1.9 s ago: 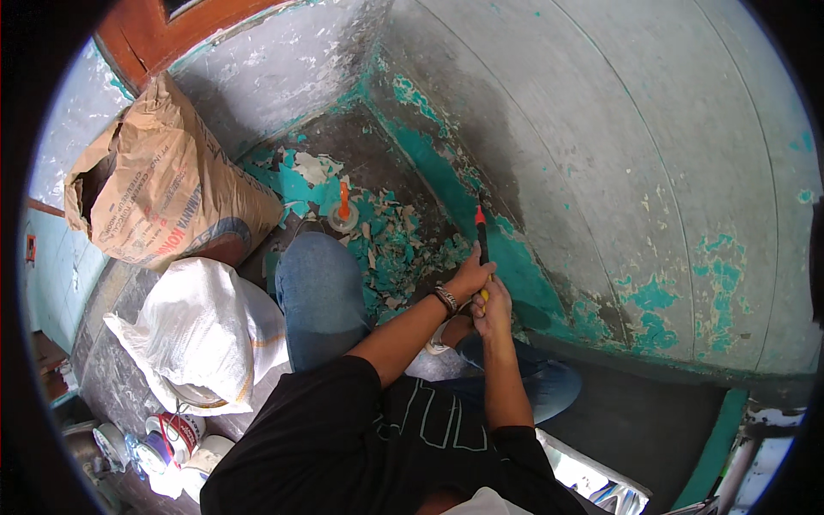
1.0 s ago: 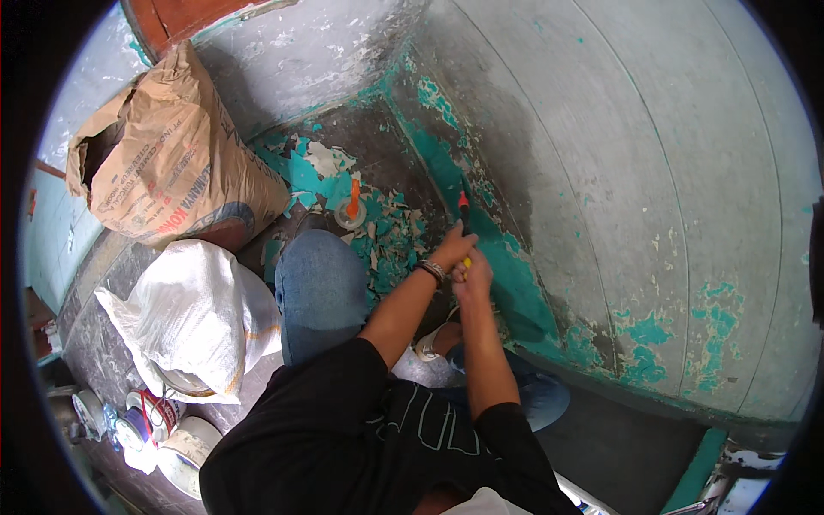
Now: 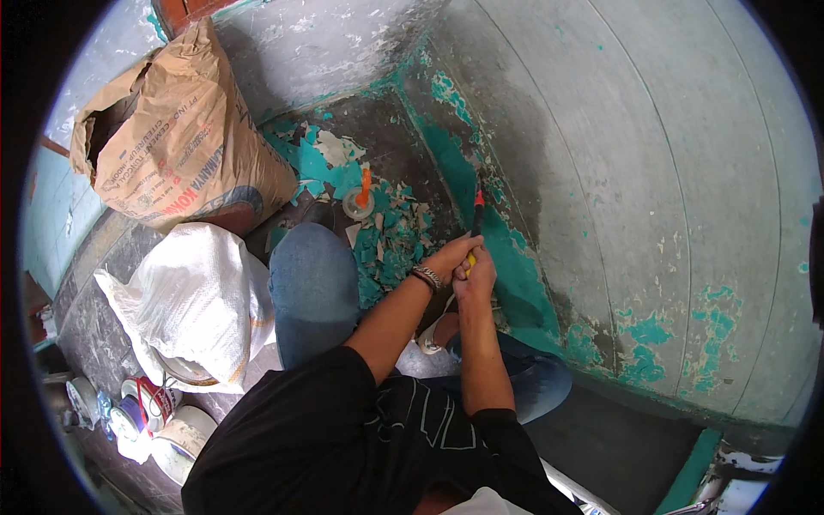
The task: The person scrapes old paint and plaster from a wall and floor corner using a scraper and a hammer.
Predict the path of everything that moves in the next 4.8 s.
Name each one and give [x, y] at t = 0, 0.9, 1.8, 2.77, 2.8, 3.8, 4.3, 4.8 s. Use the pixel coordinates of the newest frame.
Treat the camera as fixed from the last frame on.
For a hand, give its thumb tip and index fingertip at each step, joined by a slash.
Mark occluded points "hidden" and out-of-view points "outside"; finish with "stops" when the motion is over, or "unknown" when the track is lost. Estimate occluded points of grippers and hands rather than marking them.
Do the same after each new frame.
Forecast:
long scraper with red head and black-yellow handle: [476, 224] [459, 206] [458, 222] [482, 195] [484, 195] [482, 202] [476, 202] [467, 194]
left hand: [480, 237]/[481, 240] [464, 217]/[466, 225] [464, 235]/[463, 230] [500, 212]/[503, 208] [503, 218]/[506, 211] [493, 205]/[501, 212] [486, 204]/[483, 206] [475, 199]/[471, 198]
right hand: [475, 242]/[471, 240] [464, 222]/[458, 220] [459, 241]/[456, 232] [478, 204]/[479, 205] [479, 202]/[478, 206] [477, 210]/[474, 218] [480, 222]/[475, 227] [464, 213]/[463, 219]

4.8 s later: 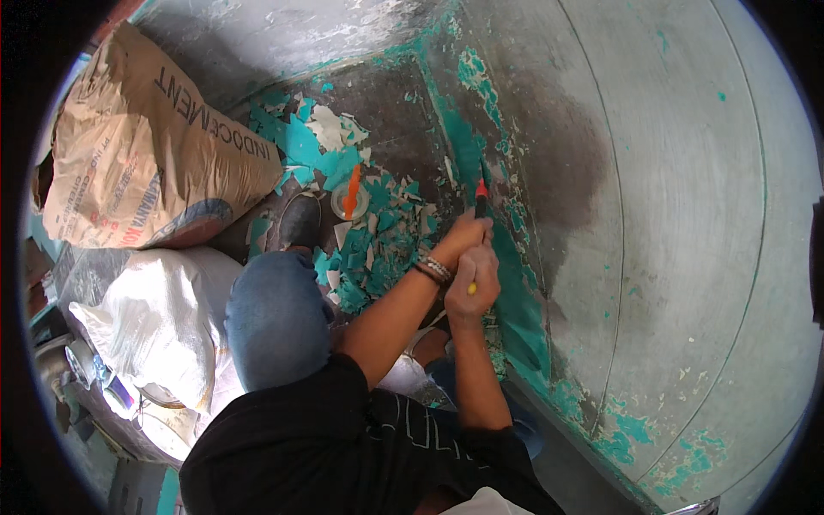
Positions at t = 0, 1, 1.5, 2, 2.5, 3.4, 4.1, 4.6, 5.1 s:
long scraper with red head and black-yellow handle: [479, 219] [475, 210] [467, 223] [477, 200] [473, 220] [484, 202] [464, 177] [470, 193] [450, 175]
left hand: [491, 220]/[487, 215] [488, 216]/[483, 195] [467, 235]/[458, 201] [479, 212]/[463, 185] [476, 228]/[460, 197] [499, 202]/[496, 201] [479, 178]/[475, 184] [478, 195]/[462, 174] [470, 172]/[464, 178]
right hand: [466, 256]/[463, 262] [462, 268]/[467, 257] [451, 261]/[435, 267] [468, 236]/[453, 245] [463, 260]/[451, 263] [481, 241]/[465, 241] [467, 197]/[453, 196] [468, 232]/[455, 230] [436, 193]/[420, 194]

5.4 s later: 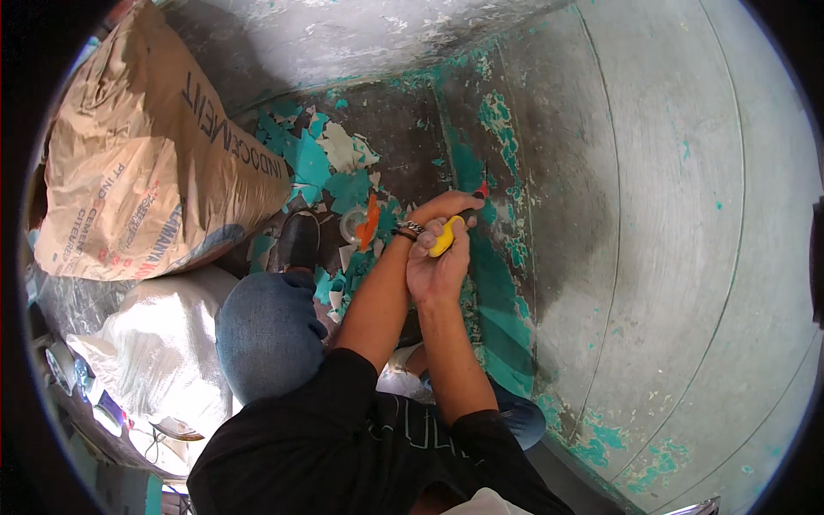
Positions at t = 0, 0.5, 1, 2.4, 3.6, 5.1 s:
long scraper with red head and black-yellow handle: [466, 211] [477, 236] [511, 260] [474, 213] [480, 186] [490, 244]
left hand: [485, 203]/[482, 208] [487, 225]/[487, 228] [520, 258]/[506, 240] [489, 222]/[478, 200] [490, 200]/[470, 177] [495, 250]/[489, 244]
right hand: [462, 220]/[448, 220] [476, 263]/[463, 263] [511, 316]/[523, 288] [468, 270]/[480, 245] [477, 238]/[488, 215] [480, 297]/[488, 281]

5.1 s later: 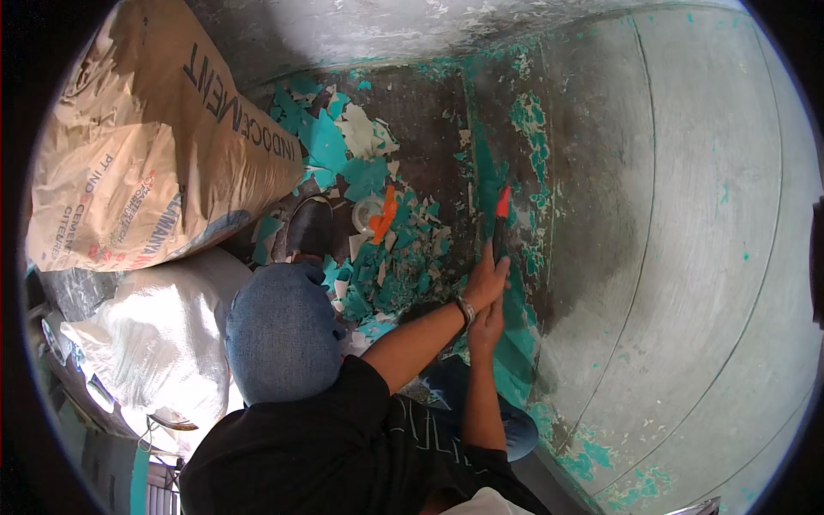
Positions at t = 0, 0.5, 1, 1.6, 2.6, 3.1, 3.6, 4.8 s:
long scraper with red head and black-yellow handle: [497, 245] [466, 207] [490, 229] [488, 194] [485, 147] [472, 152] [471, 130] [481, 139]
left hand: [501, 252]/[495, 244] [474, 215]/[460, 199] [498, 233]/[477, 208] [500, 206]/[482, 179] [491, 186]/[472, 167] [463, 196]/[441, 181] [435, 199]/[417, 181] [456, 196]/[438, 181]
right hand: [481, 298]/[491, 282] [452, 250]/[461, 236] [491, 273]/[497, 255] [500, 249]/[511, 225] [475, 194]/[490, 178] [458, 198]/[475, 182] [462, 171]/[474, 156] [494, 191]/[501, 172]

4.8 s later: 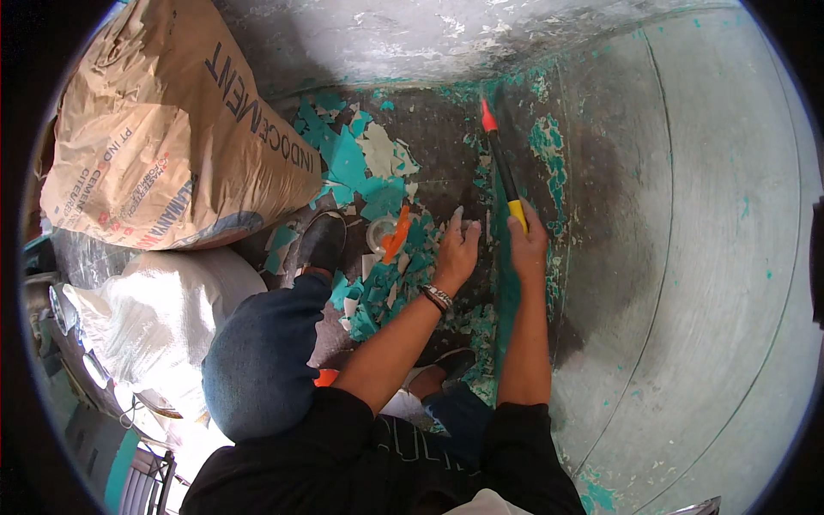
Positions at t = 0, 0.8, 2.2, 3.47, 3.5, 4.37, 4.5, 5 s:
long scraper with red head and black-yellow handle: [502, 165] [516, 328] [502, 309] [493, 265] [490, 258] [509, 246] [500, 230] [497, 307]
left hand: [475, 221]/[459, 207] [517, 346]/[506, 314] [511, 310]/[502, 282] [505, 264]/[492, 247] [500, 259]/[488, 241] [515, 241]/[501, 214] [513, 225]/[502, 209] [512, 273]/[508, 278]
right hand: [514, 219]/[522, 199] [493, 382]/[509, 365] [472, 354]/[485, 342] [476, 323]/[486, 311] [470, 311]/[480, 299] [488, 298]/[497, 285] [483, 280]/[493, 269] [478, 357]/[498, 347]

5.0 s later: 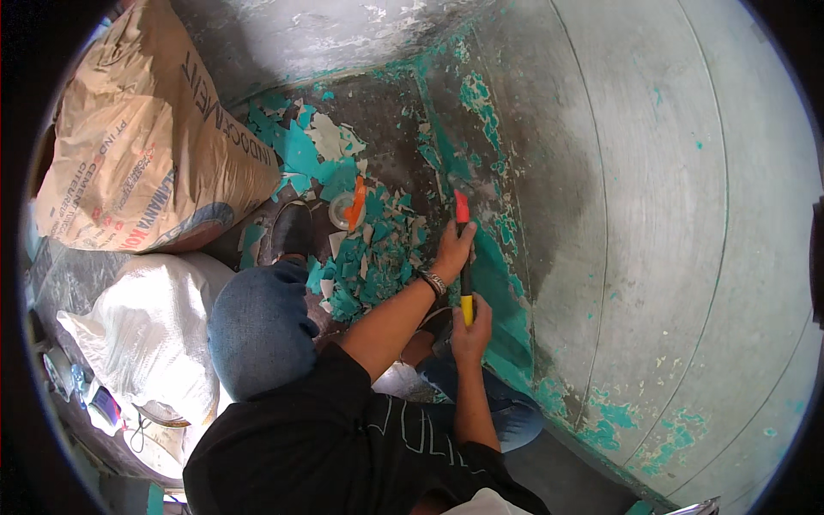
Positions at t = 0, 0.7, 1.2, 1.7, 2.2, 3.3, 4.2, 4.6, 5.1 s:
long scraper with red head and black-yellow handle: [465, 255] [479, 246] [473, 221] [466, 200] [473, 238] [430, 195] [435, 189] [425, 193] [440, 169]
left hand: [471, 220]/[470, 226] [486, 239]/[476, 220] [482, 217]/[471, 198] [470, 189]/[467, 176] [479, 232]/[478, 224] [441, 196]/[445, 185] [411, 204]/[409, 186] [401, 214]/[397, 199] [415, 173]/[424, 159]
right hand: [459, 306]/[475, 293] [477, 295]/[472, 278] [467, 262]/[462, 252] [463, 229]/[457, 222] [470, 268]/[465, 259] [419, 221]/[423, 199] [394, 194]/[400, 182] [401, 196]/[409, 186] [410, 165]/[426, 160]

